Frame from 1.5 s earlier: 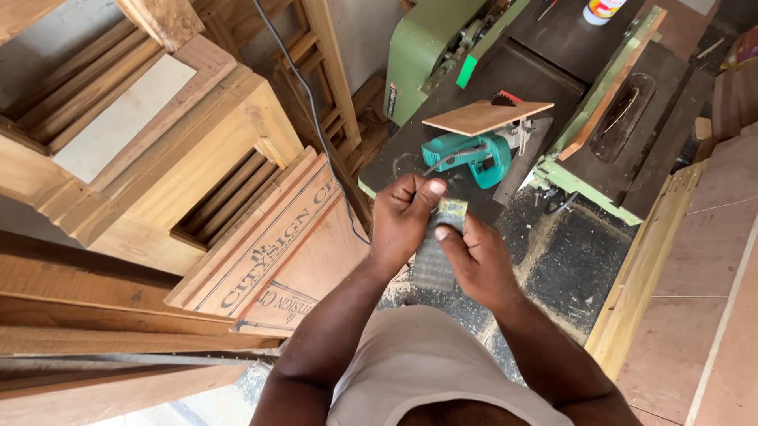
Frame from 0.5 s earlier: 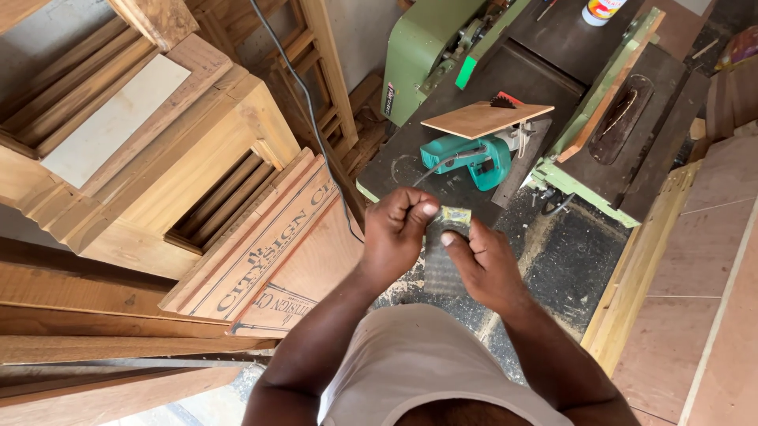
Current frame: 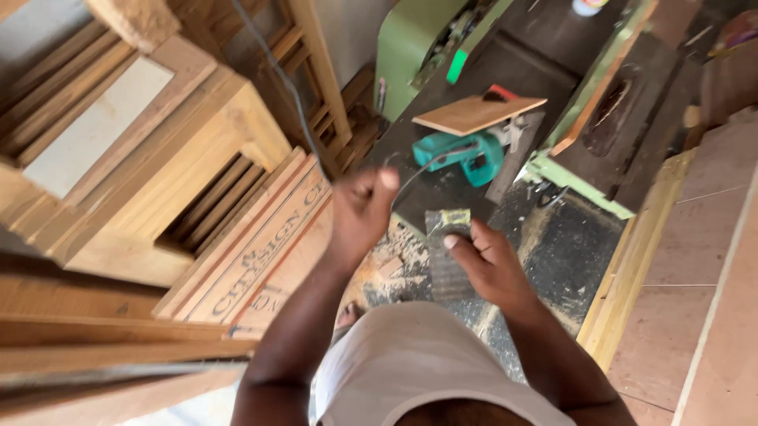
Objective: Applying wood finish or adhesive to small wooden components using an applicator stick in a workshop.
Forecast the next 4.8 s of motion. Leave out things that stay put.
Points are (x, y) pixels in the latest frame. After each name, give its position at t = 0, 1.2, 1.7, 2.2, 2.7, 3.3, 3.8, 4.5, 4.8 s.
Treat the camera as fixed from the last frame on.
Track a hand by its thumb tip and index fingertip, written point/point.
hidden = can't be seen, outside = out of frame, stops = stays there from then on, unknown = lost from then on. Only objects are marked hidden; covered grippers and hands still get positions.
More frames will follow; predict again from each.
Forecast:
small rectangular glue spreader card: (450, 254) (460, 276) (461, 269) (458, 281) (447, 275) (454, 272) (451, 268) (465, 294) (463, 282)
left hand: (391, 177)/(385, 200) (441, 243)/(433, 243) (437, 227)/(439, 233) (452, 223)/(431, 229) (427, 199)/(430, 208) (424, 228)/(420, 227) (435, 231)/(434, 214) (463, 249)/(433, 253) (443, 245)/(453, 237)
right hand: (448, 242)/(440, 238) (443, 254)/(443, 254) (444, 252)/(439, 251) (444, 258)/(446, 255) (437, 259)/(451, 262) (446, 257)/(451, 257) (449, 254)/(438, 245) (450, 270)/(447, 263) (452, 262)/(461, 270)

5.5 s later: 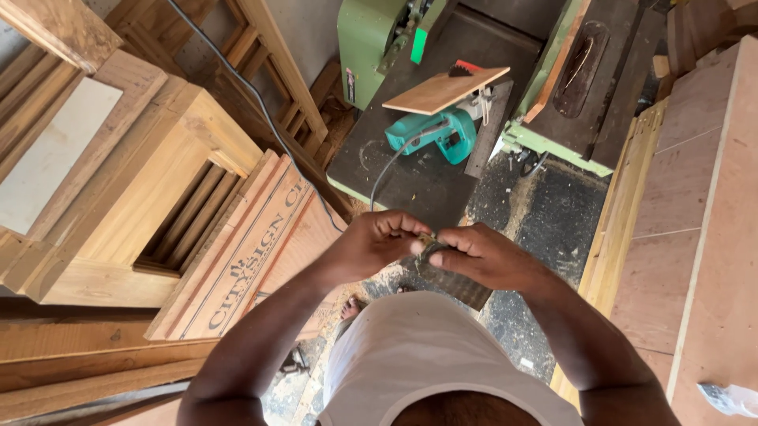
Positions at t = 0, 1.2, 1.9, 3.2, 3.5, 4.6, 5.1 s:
small rectangular glue spreader card: (452, 273) (454, 284) (454, 279) (441, 246) (443, 229) (469, 233) (467, 242)
left hand: (422, 240)/(424, 241) (443, 229)/(425, 238) (427, 238)/(427, 234) (423, 217)/(425, 208) (435, 218)/(433, 205) (418, 239)/(419, 241) (460, 217)/(457, 210)
right hand: (431, 259)/(441, 262) (430, 268)/(448, 266) (432, 259)/(446, 261) (432, 227)/(447, 228) (440, 234)/(456, 233) (484, 215)/(469, 169) (485, 240)/(458, 185)

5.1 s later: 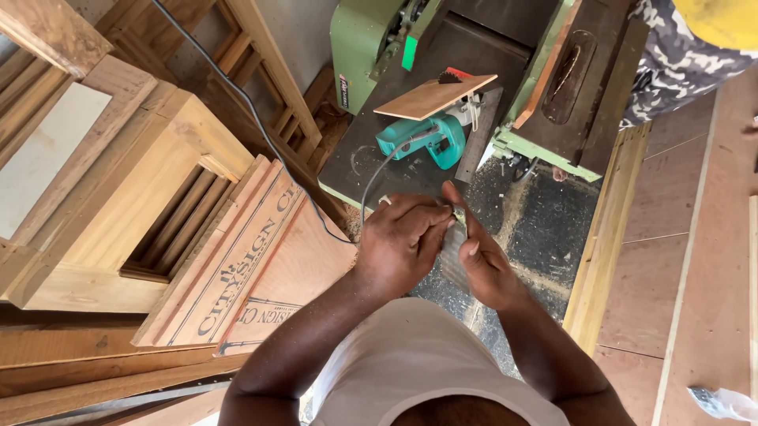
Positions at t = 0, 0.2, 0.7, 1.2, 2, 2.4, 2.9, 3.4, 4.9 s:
small rectangular glue spreader card: (455, 246) (462, 246) (505, 207) (484, 232) (472, 230) (468, 231) (469, 246) (479, 221) (495, 228)
left hand: (448, 221)/(445, 214) (454, 219)/(451, 214) (474, 259)/(473, 257) (444, 217)/(423, 220) (449, 206)/(444, 205) (466, 207)/(466, 198) (464, 211)/(462, 212) (442, 248)/(443, 249) (443, 249)/(444, 249)
right hand: (473, 244)/(447, 189) (478, 244)/(458, 190) (526, 200)/(499, 171) (525, 212)/(484, 171) (502, 219)/(469, 179) (489, 221)/(465, 178) (483, 240)/(470, 180) (512, 223)/(498, 165) (513, 242)/(519, 175)

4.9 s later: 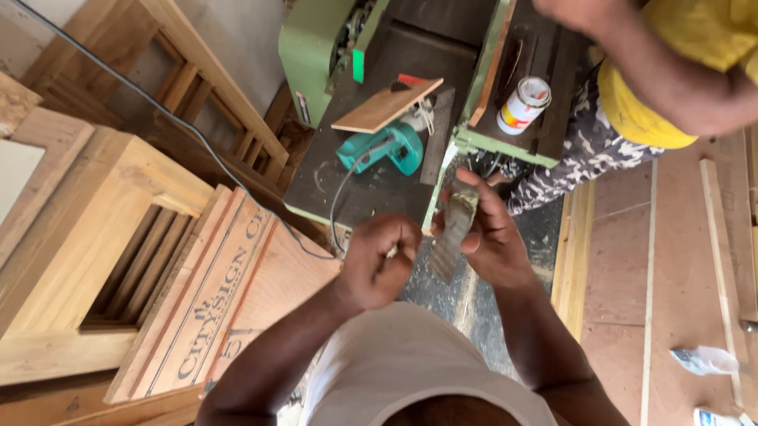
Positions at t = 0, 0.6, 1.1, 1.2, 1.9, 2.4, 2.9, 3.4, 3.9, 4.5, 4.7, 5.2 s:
small rectangular glue spreader card: (454, 231) (440, 215) (429, 226) (428, 226) (434, 242) (411, 252) (405, 242) (387, 249) (367, 204) (384, 208) stops
thin wooden applicator stick: hidden hidden hidden hidden hidden hidden hidden hidden hidden (316, 217) (292, 247) (287, 266)
small white laminate piece: hidden hidden hidden hidden hidden hidden hidden hidden hidden (272, 158) (218, 221) (236, 223)
left hand: (405, 259)/(406, 259) (426, 232)/(424, 227) (417, 241)/(414, 240) (413, 235)/(412, 237) (399, 231)/(383, 249) (283, 217)/(285, 217) unknown
right hand: (472, 242)/(470, 175) (418, 253)/(437, 181) (418, 263)/(422, 195) (418, 264)/(420, 197) (470, 239)/(424, 200) (418, 233)/(385, 232) (398, 241)/(382, 228) (378, 251)/(366, 250) (364, 223)/(374, 199) (322, 245)/(316, 246) (304, 272)/(300, 271) (290, 274)/(295, 280)

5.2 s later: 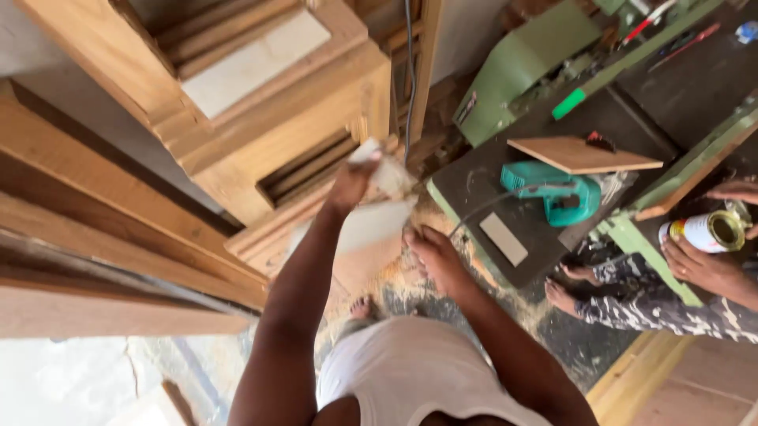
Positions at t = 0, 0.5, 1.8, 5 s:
thin wooden applicator stick: (412, 231) (488, 211) (454, 374) (473, 310)
small white laminate piece: (384, 169) (351, 130) hidden hidden
left hand: (372, 154)/(376, 158) (357, 135)/(357, 121) (380, 286)/(378, 278) (355, 3)/outside
right hand: (413, 239)/(410, 246) (470, 243)/(463, 247) (461, 377)/(465, 378) (466, 325)/(464, 329)

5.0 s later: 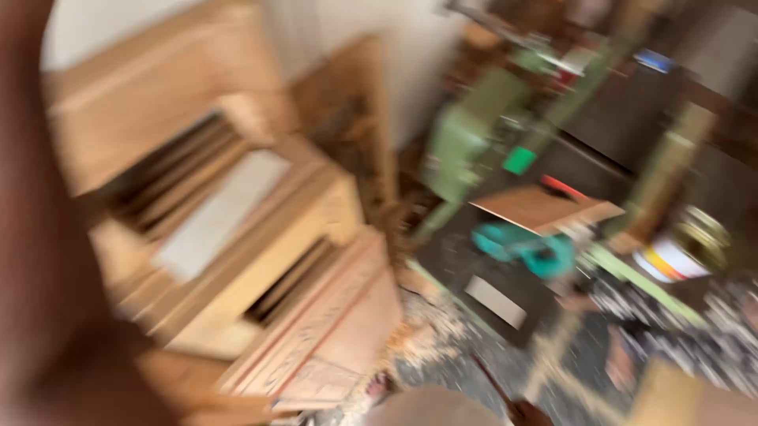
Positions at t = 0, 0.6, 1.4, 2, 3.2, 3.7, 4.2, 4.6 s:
thin wooden applicator stick: (495, 386) (590, 406) outside outside (701, 263) stops
adhesive tin can with lid: (683, 248) (683, 248) (683, 248) (704, 264) (682, 269) (699, 264) stops
left hand: (265, 112)/(273, 94) (583, 350)/(589, 339) (717, 330)/(706, 315) (691, 308)/(662, 259) (642, 300)/(612, 263) (636, 319)/(625, 317) (661, 306)/(630, 268) (644, 310)/(611, 270)
right hand: (492, 412)/(491, 416) outside outside outside outside/(717, 343) outside/(744, 340) outside outside/(742, 286)

